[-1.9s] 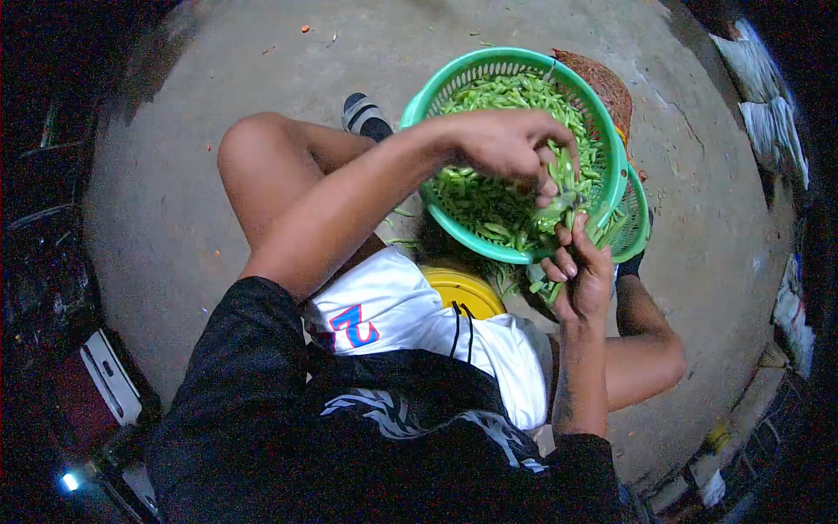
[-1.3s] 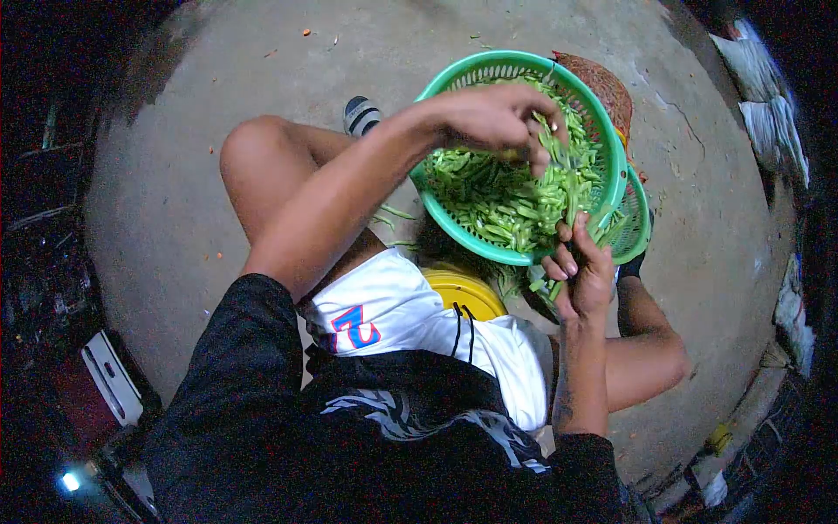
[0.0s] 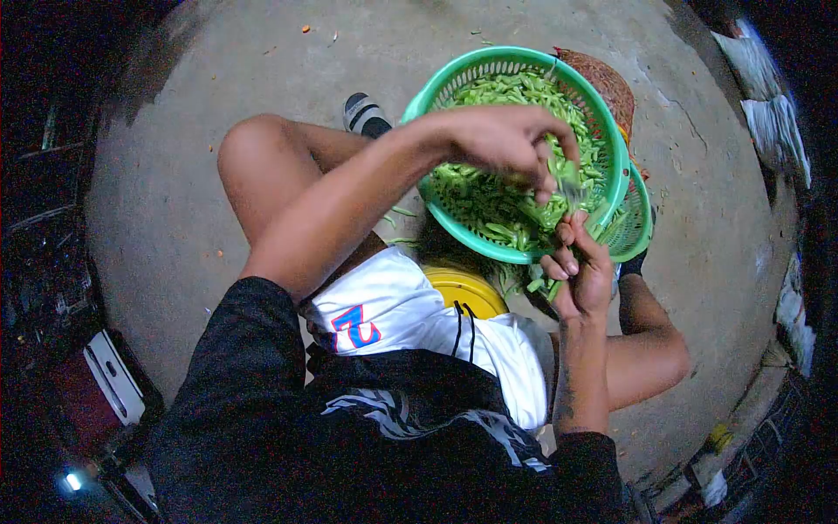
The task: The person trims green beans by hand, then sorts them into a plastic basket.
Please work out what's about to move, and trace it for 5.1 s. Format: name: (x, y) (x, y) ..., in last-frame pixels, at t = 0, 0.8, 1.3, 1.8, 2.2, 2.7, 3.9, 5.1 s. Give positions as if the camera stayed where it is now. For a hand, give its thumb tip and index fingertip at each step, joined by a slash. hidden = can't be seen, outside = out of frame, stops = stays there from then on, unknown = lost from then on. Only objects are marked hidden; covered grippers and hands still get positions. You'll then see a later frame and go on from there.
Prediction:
small knife with yellow handle: (564, 189) (562, 181) (557, 162) (559, 161) (560, 156) (550, 105) (560, 170) (566, 186)
handful of green beans: (576, 242) (574, 241) (570, 242) (562, 235) (566, 235) (579, 259) (578, 249) (575, 245)
left hand: (550, 188)/(568, 172) (550, 180)/(568, 169) (545, 164)/(568, 138) (545, 171)/(557, 163) (543, 163)/(560, 152) (540, 116)/(550, 101) (540, 167)/(564, 153) (548, 185)/(565, 174)
right hand: (581, 218)/(573, 218) (580, 213)/(571, 211) (589, 210)/(569, 191) (572, 208)/(545, 196) (583, 212)/(560, 204) (588, 222)/(571, 212) (582, 225)/(565, 223) (581, 219)/(562, 216)

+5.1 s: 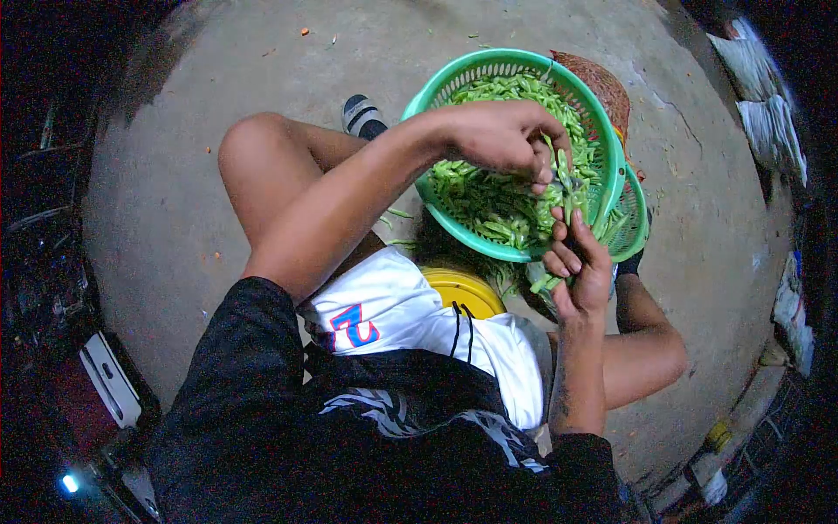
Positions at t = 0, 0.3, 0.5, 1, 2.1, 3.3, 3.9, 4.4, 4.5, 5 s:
small knife with yellow handle: (563, 182) (564, 189) (547, 135) (557, 178) (559, 213) (557, 173) (560, 183) (555, 159) (555, 163) (562, 205)
left hand: (545, 182)/(562, 171) (541, 181)/(561, 171) (534, 148)/(555, 141) (543, 176)/(560, 166) (540, 205)/(564, 196) (542, 178)/(564, 161) (539, 184)/(558, 169) (540, 171)/(558, 160) (540, 164)/(559, 153) (545, 201)/(567, 186)

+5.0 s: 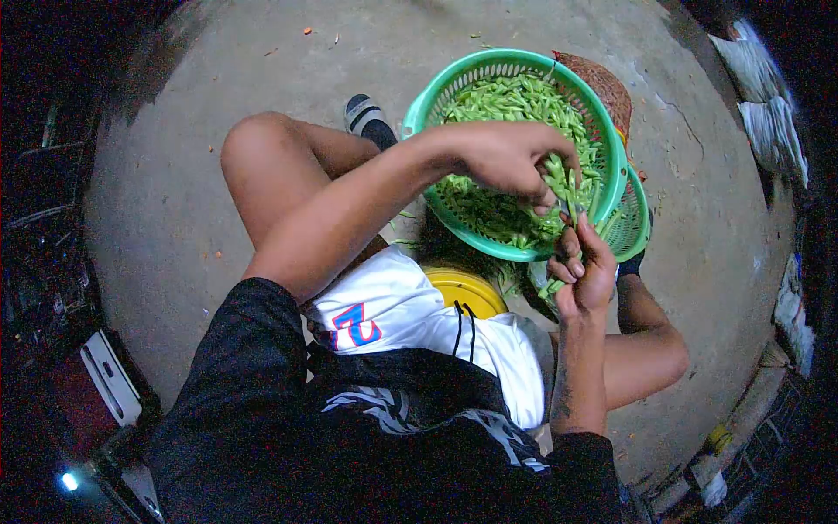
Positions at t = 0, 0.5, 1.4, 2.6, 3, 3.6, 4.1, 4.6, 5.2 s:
small knife with yellow handle: (566, 206) (565, 196) (561, 168) (563, 205) (559, 224) (560, 164) (569, 187) (554, 162) (552, 146)
handful of green beans: (577, 244) (577, 247) (575, 246) (573, 250) (573, 251) (576, 250) (561, 251) (574, 250) (578, 249)
left hand: (549, 201)/(570, 186) (548, 194)/(565, 179) (550, 171)/(567, 158) (548, 203)/(567, 185) (551, 221)/(568, 203) (546, 166)/(563, 152) (551, 189)/(568, 176) (539, 165)/(558, 157) (541, 158)/(563, 146)
right hand: (587, 217)/(566, 212) (590, 215)/(563, 209) (583, 212)/(569, 207) (578, 222)/(577, 213) (576, 230)/(575, 210) (579, 218)/(567, 211) (576, 216)/(535, 207) (585, 220)/(560, 215) (588, 222)/(564, 215)

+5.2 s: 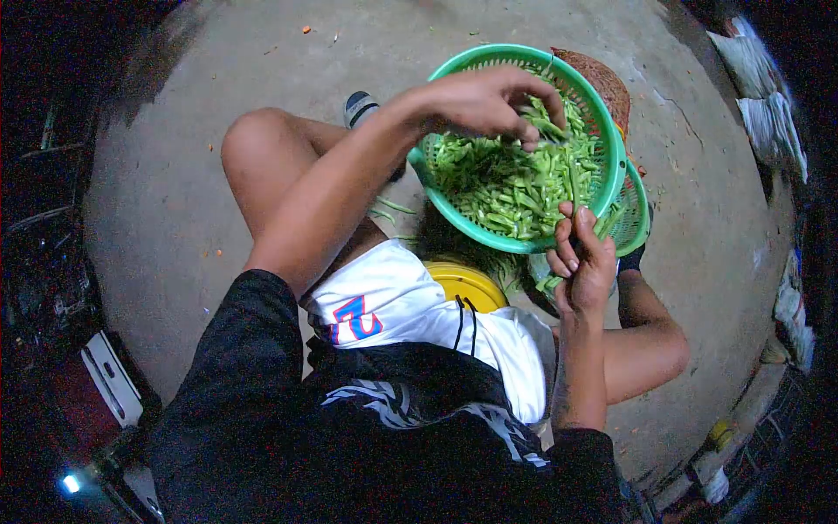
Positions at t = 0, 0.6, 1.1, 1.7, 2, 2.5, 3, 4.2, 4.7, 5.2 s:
small knife with yellow handle: (550, 138) (562, 160) (566, 182) (556, 162) (564, 189) (562, 176) (559, 161) (541, 114) (554, 144) (559, 184)
handful of green beans: (577, 240) (575, 236) (573, 238) (573, 236) (574, 239) (572, 240) (563, 244) (571, 209) stops
left hand: (540, 149)/(561, 137) (543, 164)/(566, 145) (544, 181)/(569, 165) (539, 168)/(561, 156) (542, 187)/(570, 166) (542, 180)/(568, 164) (537, 157)/(562, 147) (527, 129)/(547, 118) (534, 149)/(556, 136) (539, 179)/(561, 155)
right hand: (587, 213)/(564, 206) (586, 209)/(562, 202) (584, 204)/(557, 198) (580, 208)/(562, 204) (579, 209)/(566, 205) (582, 207)/(567, 208) (583, 204)/(554, 187) (585, 216)/(569, 212) stops

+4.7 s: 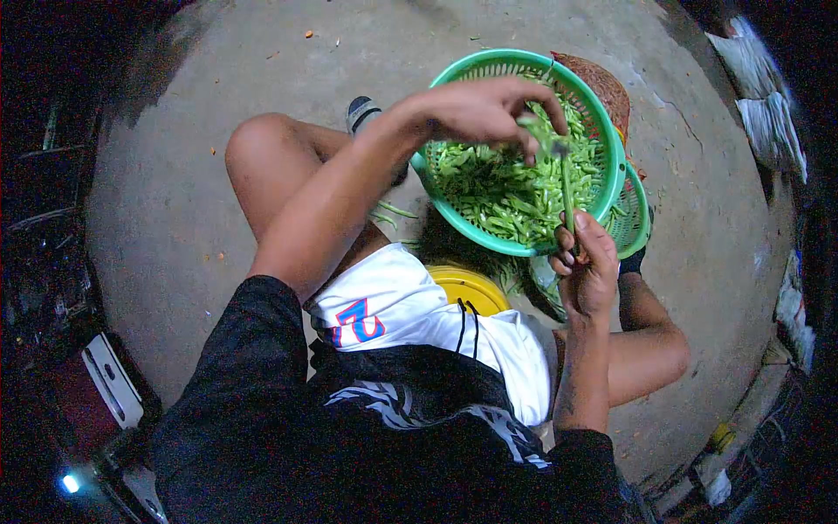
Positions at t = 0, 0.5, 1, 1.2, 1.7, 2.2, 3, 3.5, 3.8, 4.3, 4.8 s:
small knife with yellow handle: (554, 148) (559, 188) (555, 159) (558, 179) (562, 195) (560, 170) (560, 157) (567, 197) (568, 199) (563, 159) (567, 211)
handful of green beans: (570, 208) (567, 214) (570, 208) (568, 212) (571, 216) (572, 207) (575, 208) (571, 221) (569, 221) (576, 210) (573, 230)
left hand: (535, 153)/(557, 140) (539, 183)/(561, 159) (542, 166)/(562, 150) (540, 181)/(564, 161) (549, 198)/(573, 180) (544, 181)/(564, 158) (539, 161)/(559, 145) (536, 192)/(564, 172) (540, 198)/(565, 170) (536, 163)/(564, 147) (543, 209)/(572, 196)

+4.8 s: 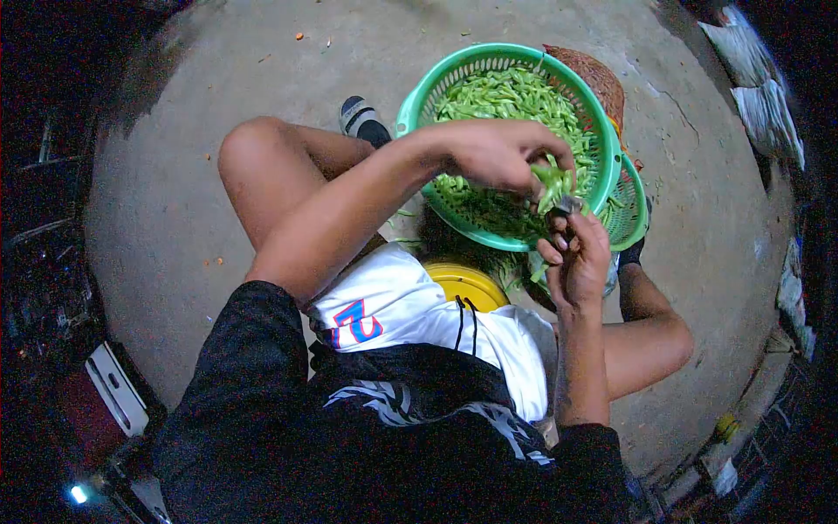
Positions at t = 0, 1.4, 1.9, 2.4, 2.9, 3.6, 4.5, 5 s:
small knife with yellow handle: (562, 204) (551, 155) (557, 167) (551, 162) (557, 168) (555, 155) (559, 168) (560, 152)
handful of green beans: (568, 224) (557, 194) (560, 199) (551, 195) (561, 195) (564, 192) (564, 196) (560, 212)
left hand: (537, 203)/(567, 190) (522, 158)/(549, 142) (533, 178)/(557, 159) (533, 158)/(548, 145) (535, 169)/(553, 152) (533, 161)/(551, 141) (543, 178)/(560, 165) (544, 164)/(566, 148)

